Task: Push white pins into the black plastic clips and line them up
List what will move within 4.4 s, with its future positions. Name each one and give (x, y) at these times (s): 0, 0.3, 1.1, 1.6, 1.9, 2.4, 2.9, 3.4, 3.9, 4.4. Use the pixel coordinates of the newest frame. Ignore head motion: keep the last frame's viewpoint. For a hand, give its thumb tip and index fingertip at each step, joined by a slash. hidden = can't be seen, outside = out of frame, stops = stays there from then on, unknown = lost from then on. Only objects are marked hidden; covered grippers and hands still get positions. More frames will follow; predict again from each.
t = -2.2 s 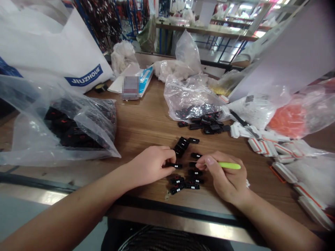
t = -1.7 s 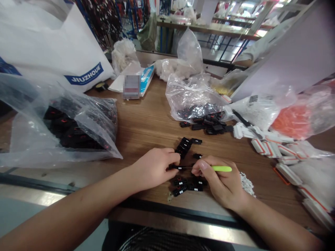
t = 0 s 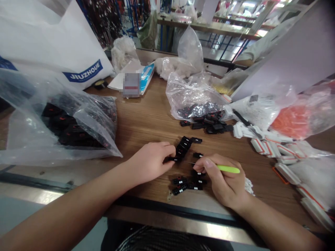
green-handled metal pick: (218, 167) (225, 167) (213, 170) (208, 170) (205, 172) (208, 171) (202, 174) (235, 170) (218, 173) (209, 176)
black plastic clip: (172, 158) (178, 154) hidden hidden hidden hidden hidden hidden hidden hidden
black plastic clip: (179, 181) (179, 181) (176, 169) (175, 169) (176, 169) (175, 168) (176, 168) (176, 155) (176, 155) hidden
black plastic clip: (178, 190) (178, 190) (178, 190) (178, 190) (178, 190) (178, 190) (178, 190) (177, 185) (176, 174) (176, 174)
left hand: (172, 162)/(173, 162) (178, 186)/(176, 179) (173, 170)/(174, 172) (173, 171)/(174, 172) (173, 171)/(177, 172) (173, 171)/(173, 173) (173, 171)/(171, 173) (185, 190)/(173, 180) (175, 175)/(172, 175) (175, 176)/(171, 177)
right hand: (204, 162)/(197, 169) (212, 161)/(202, 167) (200, 166)/(195, 173) (197, 167)/(192, 176) (194, 168)/(190, 178) (196, 167)/(190, 175) (191, 171)/(188, 180) (221, 162)/(209, 168) (205, 169)/(199, 179) (198, 172)/(192, 182)

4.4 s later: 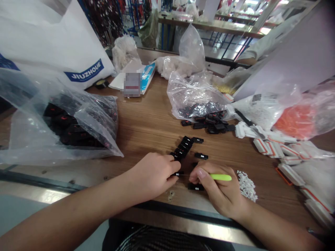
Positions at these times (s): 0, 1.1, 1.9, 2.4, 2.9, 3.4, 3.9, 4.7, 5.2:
green-handled metal pick: (211, 176) (208, 176) (262, 159) (269, 189) (242, 199) (236, 206) (243, 205) (256, 200) (245, 194)
black plastic clip: (177, 174) (177, 174) (169, 163) (169, 163) (169, 163) (169, 163) (169, 163) (169, 163) hidden
left hand: (176, 176)/(172, 177) (176, 176)/(172, 177) (199, 200)/(198, 191) (198, 194)/(197, 194) (195, 193)/(194, 194) (195, 194)/(193, 196) (194, 193)/(193, 195) (188, 185)/(186, 187) (196, 185)/(200, 178)
right hand: (199, 172)/(193, 182) (196, 173)/(191, 183) (243, 148)/(230, 156) (249, 178)/(236, 186) (226, 191)/(218, 201) (221, 199)/(216, 211) (226, 193)/(215, 204) (238, 187)/(225, 196) (230, 185)/(222, 189)

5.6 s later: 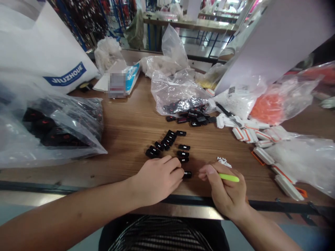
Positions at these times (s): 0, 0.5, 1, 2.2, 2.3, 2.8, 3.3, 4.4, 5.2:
green-handled metal pick: (219, 176) (219, 177) (215, 177) (214, 181) (214, 181) (224, 181) (217, 167) (214, 175) (211, 171)
black plastic clip: (185, 174) (181, 178) (180, 177) (181, 177) (180, 177) (177, 177) hidden hidden hidden
black plastic clip: (183, 160) (183, 160) (183, 160) (183, 160) (183, 160) (183, 160) (183, 160) (180, 168) (180, 169)
left hand: (182, 178)/(179, 176) (178, 179)/(182, 178) (176, 179)/(179, 180) (176, 178)/(178, 181) (176, 178)/(178, 182) (172, 177)/(173, 179) (175, 163)/(172, 158) (179, 171)/(178, 171) (178, 172)/(177, 172)
right hand: (207, 169)/(201, 175) (206, 170)/(198, 180) (203, 171)/(197, 182) (202, 176)/(195, 185) (202, 176)/(195, 185) (210, 174)/(200, 182) (206, 161)/(199, 166) (202, 169)/(195, 176) (200, 166)/(194, 175)

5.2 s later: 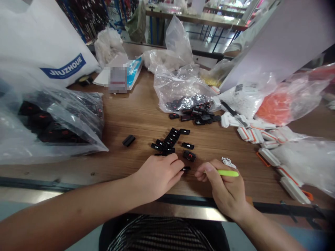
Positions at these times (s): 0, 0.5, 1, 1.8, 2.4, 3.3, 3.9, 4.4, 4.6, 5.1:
green-handled metal pick: (217, 172) (220, 176) (215, 177) (215, 167) (227, 172) (225, 178) (226, 179) (221, 181) (216, 181) (243, 189)
black plastic clip: (189, 155) (189, 155) (189, 155) (188, 161) (188, 172) (187, 172) (187, 172) (186, 172) (187, 172) hidden
left hand: (182, 172)/(180, 172) (182, 172)/(180, 172) (183, 173)/(179, 173) (181, 161)/(184, 157) (182, 171)/(183, 170) (184, 174)/(184, 171) (184, 175)/(184, 172) (184, 175)/(183, 173) (184, 175)/(184, 173) (175, 155)/(171, 150)
right hand: (206, 167)/(198, 176) (207, 170)/(199, 177) (201, 173)/(196, 180) (204, 163)/(197, 165) (213, 163)/(204, 169) (211, 169)/(204, 181) (213, 170)/(204, 180) (208, 173)/(201, 183) (204, 175)/(199, 184) (231, 178)/(213, 182)

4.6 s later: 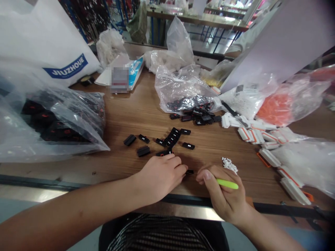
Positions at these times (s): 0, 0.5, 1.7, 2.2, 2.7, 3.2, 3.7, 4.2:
green-handled metal pick: (217, 181) (245, 189) (227, 178) (219, 181) (225, 179) (218, 177) (227, 142) (215, 146)
black plastic clip: (188, 146) (188, 146) (187, 168) (187, 168) (187, 168) (187, 168) hidden hidden
left hand: (185, 175)/(185, 173) (176, 154)/(172, 150) (188, 170)/(186, 170) (188, 171)/(184, 170) (188, 171)/(186, 170) (187, 170)/(184, 171) (174, 156)/(175, 144) (175, 148)/(177, 136)
right hand: (205, 175)/(200, 184) (232, 178)/(214, 182) (213, 169)/(204, 175) (205, 175)/(201, 183) (211, 171)/(203, 178) (203, 171)/(198, 180) (219, 140)/(215, 140) (204, 155)/(208, 140)

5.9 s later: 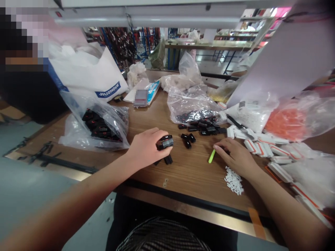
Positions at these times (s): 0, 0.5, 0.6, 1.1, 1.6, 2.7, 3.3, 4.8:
bunch of black plastic clips: (165, 142) (97, 123) hidden hidden hidden hidden hidden hidden
bunch of black plastic clips: (164, 159) (164, 159) (164, 159) (164, 159) (164, 159) (164, 159) (163, 156) (100, 123)
left hand: (169, 145)/(168, 138) (103, 128)/(97, 122) (112, 121)/(107, 115) (176, 133)/(176, 124) (191, 147)/(194, 144) (149, 156)/(151, 141) (169, 162)/(168, 150) (107, 125)/(101, 119)

